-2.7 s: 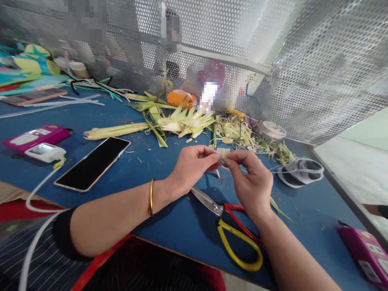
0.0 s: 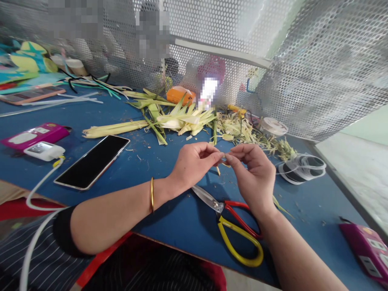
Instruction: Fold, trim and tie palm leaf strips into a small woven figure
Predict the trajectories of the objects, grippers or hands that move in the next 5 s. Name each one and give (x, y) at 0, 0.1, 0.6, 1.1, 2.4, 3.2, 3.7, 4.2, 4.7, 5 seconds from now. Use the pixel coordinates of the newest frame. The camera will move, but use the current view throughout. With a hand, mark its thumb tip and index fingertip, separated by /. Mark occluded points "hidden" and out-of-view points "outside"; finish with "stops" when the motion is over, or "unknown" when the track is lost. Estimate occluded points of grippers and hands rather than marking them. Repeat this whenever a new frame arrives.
woven palm leaf figure: (218, 170) (218, 170) (218, 170) (218, 170) (218, 170) (213, 159) (212, 157) (218, 152) stops
small folded palm leaf strip: (223, 156) (224, 156) (221, 157) (223, 158) (225, 155) (235, 147) (225, 152) (242, 142) (246, 141) (229, 148)
thin white thread: hidden hidden hidden hidden hidden (235, 164) (235, 164) (240, 163) (243, 163) hidden
left hand: (227, 155)/(223, 158) (225, 151)/(221, 157) (223, 154)/(221, 159) (225, 155)/(223, 159) (226, 151)/(223, 159) (215, 159)/(206, 157) (215, 164)/(211, 157) (223, 158)/(221, 151) stops
right hand: (228, 155)/(232, 153) (230, 153)/(231, 151) (223, 156)/(223, 158) (226, 156)/(228, 153) (227, 155)/(226, 160) (236, 150)/(236, 150) (226, 152)/(226, 155) (242, 144)/(244, 146) (248, 143)/(247, 144) (233, 149)/(232, 153)

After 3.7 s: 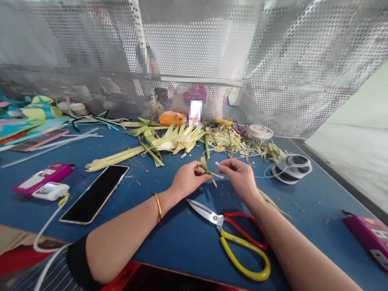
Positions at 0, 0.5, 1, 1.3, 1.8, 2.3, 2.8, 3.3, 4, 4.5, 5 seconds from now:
woven palm leaf figure: (207, 171) (209, 167) (210, 167) (211, 167) (212, 170) (210, 169) (211, 169) (212, 169) (214, 174) (214, 177) (212, 179)
small folded palm leaf strip: (218, 165) (228, 155) (231, 153) (219, 161) hidden hidden hidden hidden hidden hidden hidden
thin white thread: (262, 177) (231, 173) (233, 173) hidden hidden hidden hidden hidden hidden hidden hidden
left hand: (211, 177)/(207, 171) (214, 172)/(212, 165) (214, 170)/(215, 164) (214, 172)/(214, 165) (216, 176)/(216, 168) (215, 172)/(215, 170) (216, 171)/(215, 169) (215, 169)/(211, 169) (216, 166)/(216, 171) (218, 173)/(213, 174) (217, 178)/(210, 175)
right hand: (218, 165)/(219, 168) (228, 156)/(231, 158) (233, 154)/(233, 155) (222, 162)/(222, 166) (217, 167)/(214, 171) (216, 168)/(209, 169) (217, 169)/(213, 171) (215, 170)/(211, 173) (217, 168)/(219, 169) (215, 169)/(218, 170) (215, 173)/(212, 172)

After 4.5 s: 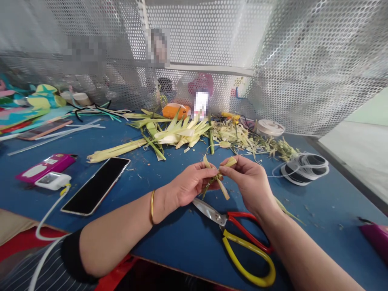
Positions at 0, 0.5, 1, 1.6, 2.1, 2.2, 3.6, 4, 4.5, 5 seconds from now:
woven palm leaf figure: (218, 175) (215, 177) (215, 175) (216, 176) (214, 176) (214, 176) (210, 171) (211, 170) (206, 164) (206, 164)
loose tapered palm leaf strip: (284, 209) (284, 209) (284, 209) (284, 209) (284, 209) (284, 209) (284, 209) (284, 209) (284, 209) (316, 192)
thin white thread: hidden hidden hidden (231, 172) (230, 172) (230, 171) (231, 172) (223, 171) (246, 173) (247, 172)
left hand: (222, 171)/(217, 172) (221, 176)/(213, 172) (220, 174)/(216, 172) (223, 178)/(221, 172) (221, 172)/(218, 178) (222, 174)/(219, 177) (216, 169)/(213, 175) (217, 176)/(218, 177) (212, 164)/(209, 166) (212, 164)/(210, 167)
right hand: (219, 167)/(223, 167) (219, 171)/(216, 169) (224, 168)/(221, 174) (223, 170)/(223, 178) (223, 170)/(221, 177) (222, 171)/(221, 175) (219, 170)/(216, 169) (220, 172)/(223, 180) (273, 177)/(272, 176) (329, 195)/(326, 196)

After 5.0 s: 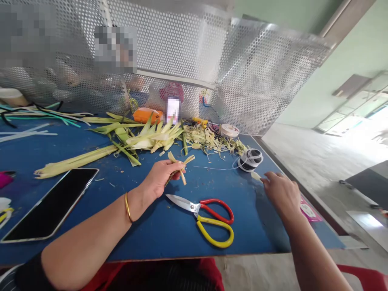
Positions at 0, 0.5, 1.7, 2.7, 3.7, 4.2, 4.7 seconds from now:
woven palm leaf figure: (181, 166) (180, 165) (181, 168) (181, 168) (185, 171) (185, 176) (186, 180)
red and yellow handled scissors: (198, 210) (197, 211) (242, 197) (226, 211) stops
thin white thread: (212, 168) (210, 169) (205, 170) (199, 169) (192, 170) (192, 174) (190, 175)
left hand: (186, 165)/(184, 168) (184, 163)/(184, 166) (186, 166)/(185, 169) (186, 166)/(185, 169) (189, 168)/(191, 170) (191, 173)/(189, 177) (194, 182)/(192, 182)
right hand: (265, 177)/(264, 178) (223, 228)/(205, 201) (239, 181)/(247, 195) (213, 170)/(213, 170) (193, 166)/(193, 172) (197, 171)/(197, 175) (193, 173)/(193, 178)

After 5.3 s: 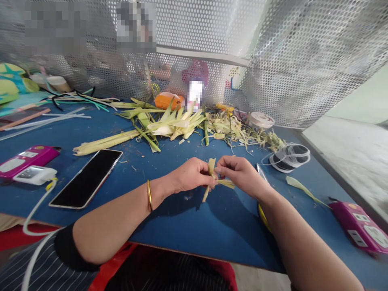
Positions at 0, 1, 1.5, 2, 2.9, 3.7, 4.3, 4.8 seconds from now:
woven palm leaf figure: (213, 176) (213, 163) (209, 159) (214, 168) (206, 155) (216, 175) (206, 158) (208, 159)
thin white thread: (217, 171) hidden hidden hidden (210, 161) (210, 162) (210, 162) (213, 164)
left hand: (218, 182)/(217, 184) (220, 162)/(218, 164) (211, 159)/(210, 158) (216, 168)/(216, 166) (208, 155)/(205, 153) (219, 177)/(216, 174) (208, 158)/(205, 156) (211, 167)/(209, 165)
right hand: (214, 168)/(220, 175) (218, 157)/(220, 163) (218, 163)/(216, 159) (222, 164)/(224, 170) (212, 161)/(212, 173) (216, 169)/(221, 175) (213, 165)/(212, 175) (219, 165)/(217, 173)

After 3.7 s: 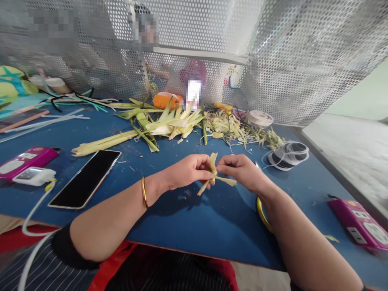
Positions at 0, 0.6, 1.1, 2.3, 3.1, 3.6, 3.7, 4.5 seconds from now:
woven palm leaf figure: (214, 174) (204, 157) (206, 158) (208, 160) (217, 188) (208, 188) stops
loose tapered palm leaf strip: (332, 238) (332, 238) (332, 238) (332, 238) (332, 238) (332, 238) (332, 238) (312, 232)
thin white thread: (208, 161) (208, 161) (211, 163) (212, 163) (211, 169) (210, 173) (210, 172) (215, 175)
left hand: (217, 176)/(214, 173) (206, 157)/(203, 155) (210, 165)/(207, 164) (205, 167)/(206, 166) (216, 179)/(210, 184) (209, 178)/(208, 177) (208, 177)/(207, 178) (208, 175)/(206, 180)
right hand: (214, 167)/(219, 174) (211, 164)/(210, 174) (217, 163)/(215, 171) (218, 163)/(217, 172) (214, 172)/(213, 178) (212, 173)/(216, 179) (211, 173)/(214, 179) (315, 233)/(310, 226)

